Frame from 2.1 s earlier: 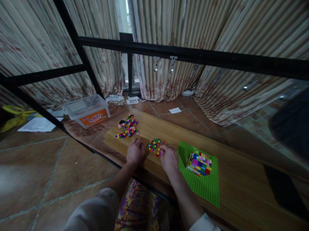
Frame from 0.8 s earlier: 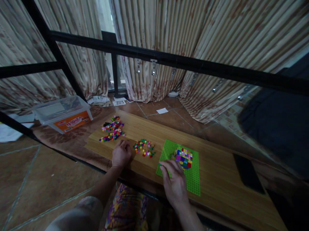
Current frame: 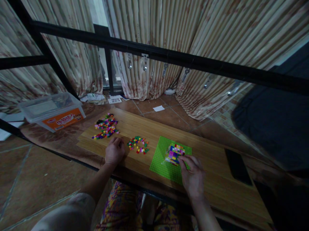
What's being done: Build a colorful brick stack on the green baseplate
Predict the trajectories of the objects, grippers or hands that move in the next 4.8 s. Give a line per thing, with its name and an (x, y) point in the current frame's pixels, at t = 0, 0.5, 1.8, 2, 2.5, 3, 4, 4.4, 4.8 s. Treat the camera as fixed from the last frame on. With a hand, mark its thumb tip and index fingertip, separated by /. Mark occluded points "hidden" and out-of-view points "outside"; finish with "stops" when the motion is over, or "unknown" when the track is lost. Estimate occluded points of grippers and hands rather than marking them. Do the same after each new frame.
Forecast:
small dark green brick: hidden hidden (146, 151) (146, 151) (146, 151) (152, 161) (182, 158) stops
right hand: (180, 159)/(178, 158) (180, 162)/(177, 159) (148, 157)/(145, 154) (149, 153)/(146, 150) (149, 152)/(145, 151) (155, 162)/(151, 161) (185, 161)/(182, 157) (184, 162)/(183, 158) (185, 163)/(183, 161)

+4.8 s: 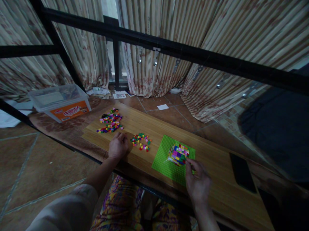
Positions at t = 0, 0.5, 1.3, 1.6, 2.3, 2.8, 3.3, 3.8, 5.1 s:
small red brick: hidden hidden hidden hidden hidden hidden (140, 147) (160, 167) (187, 162)
right hand: (188, 163)/(186, 162) (188, 164)/(184, 162) (190, 165)/(189, 162) (187, 163)/(186, 161) (146, 176)/(142, 176) (145, 151)/(143, 149) (141, 149)/(138, 149) (163, 171)/(158, 168) (189, 163)/(187, 162)

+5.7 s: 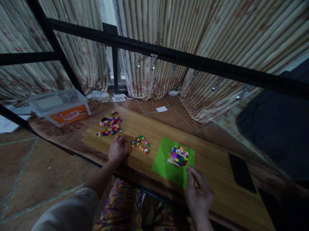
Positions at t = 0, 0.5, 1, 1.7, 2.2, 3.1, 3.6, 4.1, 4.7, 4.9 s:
small green brick: hidden (149, 152) (148, 152) (159, 161) (182, 162) (174, 158) (174, 157) (173, 158) hidden hidden
right hand: (189, 174)/(187, 170) (153, 163)/(150, 160) (151, 153)/(147, 153) (162, 162)/(159, 162) (184, 165)/(183, 162) (176, 160)/(175, 158) (175, 161)/(174, 158) (174, 160)/(173, 158) (170, 173)/(168, 170) (158, 166)/(154, 164)

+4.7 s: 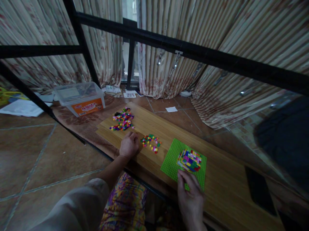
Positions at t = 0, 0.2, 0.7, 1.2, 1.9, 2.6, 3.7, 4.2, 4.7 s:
small green brick: hidden hidden (157, 145) (157, 147) (187, 166) (188, 159) (188, 162) hidden hidden
right hand: (180, 177)/(178, 173) (167, 167)/(163, 165) (159, 146)/(155, 144) (160, 150)/(155, 148) (190, 170)/(187, 167) (189, 164)/(187, 158) (189, 167)/(187, 160) (183, 182)/(181, 178) (163, 167)/(159, 164)

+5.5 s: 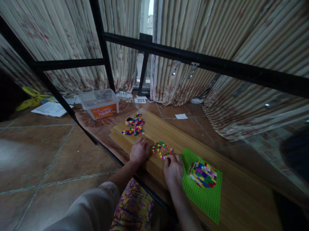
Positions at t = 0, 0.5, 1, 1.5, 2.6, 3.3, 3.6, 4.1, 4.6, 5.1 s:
small yellow brick: (166, 157) (182, 175) (205, 181) (203, 183) (210, 185) (203, 176) stops
right hand: (168, 158)/(166, 157) (183, 179)/(181, 176) (206, 186)/(204, 182) (204, 187)/(203, 184) (211, 190)/(209, 185) (205, 181)/(202, 174) (205, 181)/(202, 177) (204, 180)/(202, 178) (204, 180)/(201, 178) (193, 190)/(191, 188)

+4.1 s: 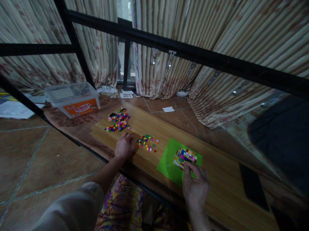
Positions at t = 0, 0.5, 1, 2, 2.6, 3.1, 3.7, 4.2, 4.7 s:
small yellow brick: hidden hidden hidden (145, 146) (169, 169) (186, 163) stops
right hand: (186, 165)/(184, 163) (185, 165)/(183, 164) (176, 176)/(174, 174) (146, 147)/(147, 146) (171, 172)/(168, 169) (188, 166)/(185, 162) (188, 167)/(186, 165) stops

